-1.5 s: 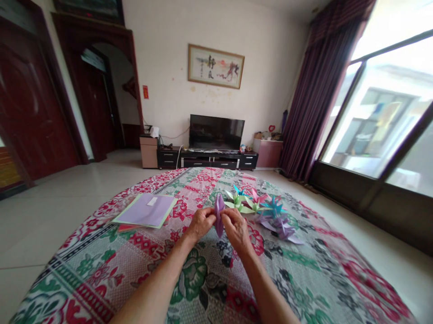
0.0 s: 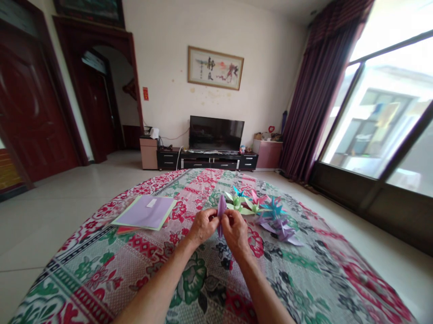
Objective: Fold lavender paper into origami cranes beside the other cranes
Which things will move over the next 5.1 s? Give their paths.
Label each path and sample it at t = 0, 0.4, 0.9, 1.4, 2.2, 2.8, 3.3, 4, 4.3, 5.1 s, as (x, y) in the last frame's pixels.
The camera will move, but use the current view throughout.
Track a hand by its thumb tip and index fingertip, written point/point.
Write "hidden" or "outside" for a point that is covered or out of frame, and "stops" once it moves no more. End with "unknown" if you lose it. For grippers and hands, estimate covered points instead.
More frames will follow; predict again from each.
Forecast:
lavender folded origami paper: (221, 213) (222, 214) (226, 211) (232, 212) (223, 215) (219, 218) (220, 220) (214, 220) (210, 216) (213, 211)
left hand: (218, 218)/(224, 218) (219, 218)/(225, 216) (221, 218)/(227, 214) (225, 219)/(228, 216) (220, 215)/(222, 215) (219, 212)/(222, 213) (219, 214)/(222, 214) (214, 207)/(212, 212) stops
right hand: (225, 215)/(223, 215) (225, 215)/(226, 208) (228, 216)/(226, 212) (233, 217)/(231, 216) (226, 214)/(225, 208) (222, 215)/(221, 215) (224, 213)/(224, 210) (221, 214)/(220, 217) (215, 219)/(215, 221) (216, 219)/(215, 219)

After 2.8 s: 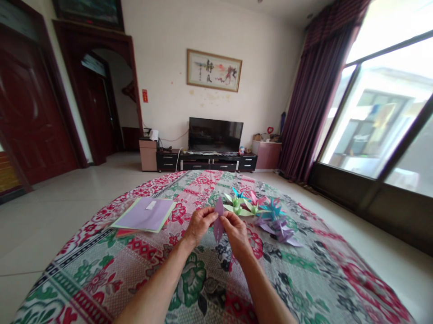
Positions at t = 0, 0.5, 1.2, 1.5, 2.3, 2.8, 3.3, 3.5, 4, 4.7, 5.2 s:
lavender folded origami paper: (219, 220) (219, 222) (213, 221) (209, 218) (212, 213) (215, 221) (217, 226) (217, 229) (218, 231) (213, 225) (213, 225)
left hand: (218, 214)/(221, 215) (219, 216)/(221, 215) (213, 209)/(211, 213) (209, 208)/(208, 211) (210, 211)/(210, 212) (210, 214)/(212, 214) (214, 219)/(219, 216) (216, 220)/(221, 217) (216, 221)/(221, 217) (213, 216)/(217, 214) (217, 217)/(218, 213)
right hand: (221, 216)/(220, 217) (223, 215)/(223, 211) (220, 216)/(219, 218) (214, 220)/(214, 222) (215, 221)/(214, 221) (222, 215)/(216, 218) (221, 217)/(215, 223) (221, 220)/(214, 226) (221, 220)/(216, 226) (215, 222)/(214, 217) (217, 218)/(213, 218)

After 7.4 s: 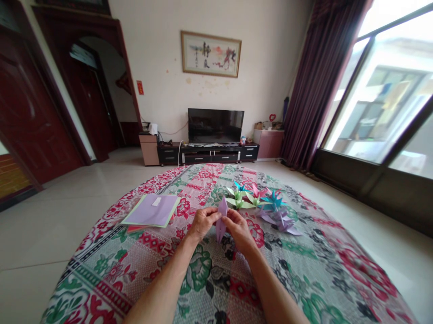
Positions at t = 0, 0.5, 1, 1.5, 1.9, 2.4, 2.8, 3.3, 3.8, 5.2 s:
lavender folded origami paper: (221, 219) (221, 221) (219, 223) (221, 220) (219, 219) (219, 218) (225, 213) (226, 218) (226, 220) (221, 230)
left hand: (222, 214)/(224, 211) (222, 215)/(223, 213) (222, 215)/(219, 220) (218, 213)/(220, 213) (216, 213)/(217, 214) (216, 213)/(218, 211) (217, 211)/(216, 206) (215, 215)/(216, 202) (212, 216)/(218, 203) (215, 226)/(219, 225)
right hand: (223, 217)/(221, 210) (222, 222)/(219, 218) (219, 224)/(217, 222) (221, 221)/(219, 217) (224, 220)/(217, 219) (223, 219)/(220, 218) (228, 216)/(227, 216) (229, 219)/(228, 220) (231, 221)/(228, 222) (227, 230)/(227, 235)

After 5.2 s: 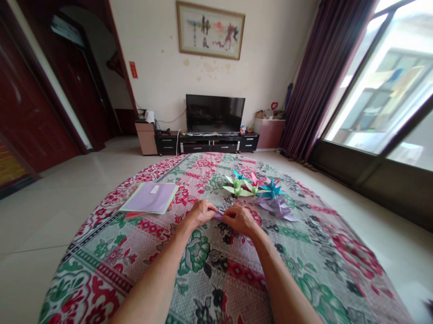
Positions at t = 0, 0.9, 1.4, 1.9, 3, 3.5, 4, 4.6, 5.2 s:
left hand: (214, 213)/(218, 212) (219, 216)/(218, 214) (219, 216)/(218, 214) (219, 217)/(218, 214) (219, 216)/(218, 213) (217, 217)/(218, 213) (220, 217)/(218, 213) (212, 208)/(216, 204) (215, 197)/(217, 192)
right hand: (226, 217)/(225, 221) (227, 217)/(225, 222) (227, 217)/(226, 223) (226, 217)/(226, 223) (224, 216)/(231, 224) (223, 216)/(227, 222) (226, 216)/(227, 220) (226, 213)/(224, 213) (228, 209)/(223, 210)

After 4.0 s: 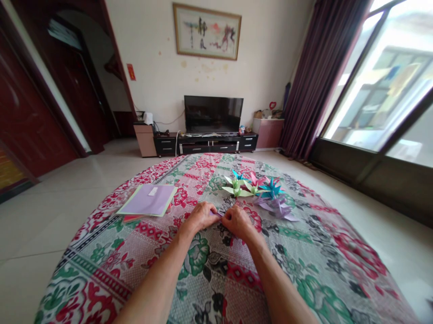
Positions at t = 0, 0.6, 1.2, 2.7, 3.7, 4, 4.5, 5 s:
lavender folded origami paper: (220, 215) (218, 214) (225, 212) (215, 195) stops
left hand: (220, 218)/(217, 215) (211, 209)/(215, 205) (214, 198)/(215, 193) (214, 200)/(218, 202) (215, 197)/(218, 199) stops
right hand: (225, 218)/(226, 221) (225, 214)/(223, 214) (228, 210)/(222, 211) (217, 207)/(218, 204) (221, 203)/(218, 197) (220, 204)/(218, 199) (220, 204)/(216, 200) (220, 204)/(217, 202)

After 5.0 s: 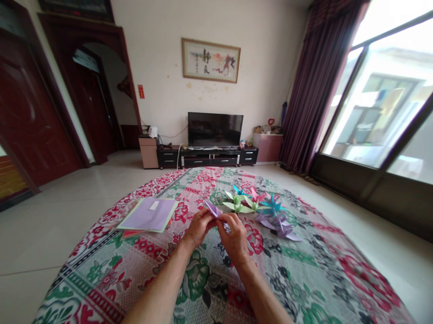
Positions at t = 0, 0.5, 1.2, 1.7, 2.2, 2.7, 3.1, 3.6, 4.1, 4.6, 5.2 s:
lavender folded origami paper: (214, 211) (211, 218) (218, 214) (219, 216) (221, 219) (221, 221) (220, 222) (220, 225) (219, 226) stops

